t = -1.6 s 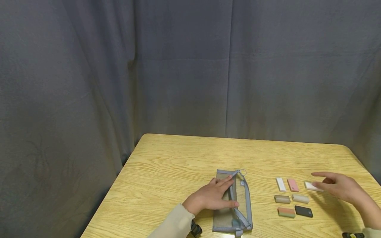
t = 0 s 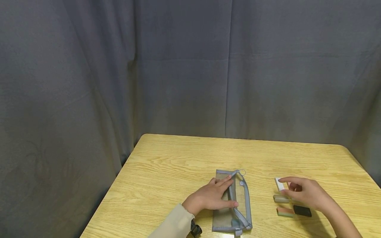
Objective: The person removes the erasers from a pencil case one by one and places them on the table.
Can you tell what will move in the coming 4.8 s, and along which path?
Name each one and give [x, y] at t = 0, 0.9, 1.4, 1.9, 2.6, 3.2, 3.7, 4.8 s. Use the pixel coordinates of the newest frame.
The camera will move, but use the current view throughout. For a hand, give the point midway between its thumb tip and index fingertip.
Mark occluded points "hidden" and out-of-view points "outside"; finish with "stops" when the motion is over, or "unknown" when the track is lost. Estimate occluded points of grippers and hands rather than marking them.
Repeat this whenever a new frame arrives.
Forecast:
right hand: [275, 183] [262, 190] [256, 196] [248, 202] [242, 208] [241, 213] stops

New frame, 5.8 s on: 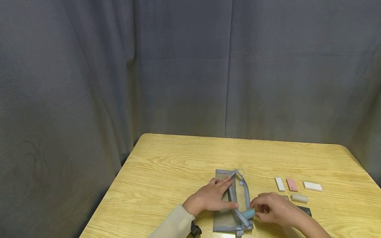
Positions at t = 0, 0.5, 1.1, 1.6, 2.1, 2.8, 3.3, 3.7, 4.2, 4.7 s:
light blue eraser: [248, 214] [254, 209] [262, 204] [270, 197] [276, 194] [285, 191] [291, 191] [298, 192] [307, 194] [314, 196]
left hand: [234, 187] [234, 187] [234, 187] [234, 187] [235, 186] [237, 186] [239, 186] [240, 185] [240, 183] [244, 189]
right hand: [250, 207] [255, 202] [263, 198] [272, 194] [279, 190] [287, 188] [293, 188] [299, 189] [307, 192] [315, 194]

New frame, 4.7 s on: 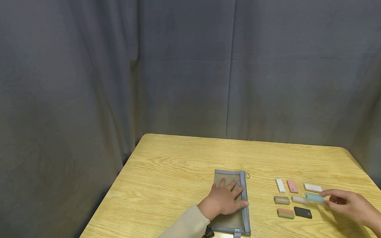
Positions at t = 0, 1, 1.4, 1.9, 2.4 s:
light blue eraser: [315, 198] [322, 205] stops
right hand: [315, 196] [321, 200] [322, 201] [321, 201] [318, 195]

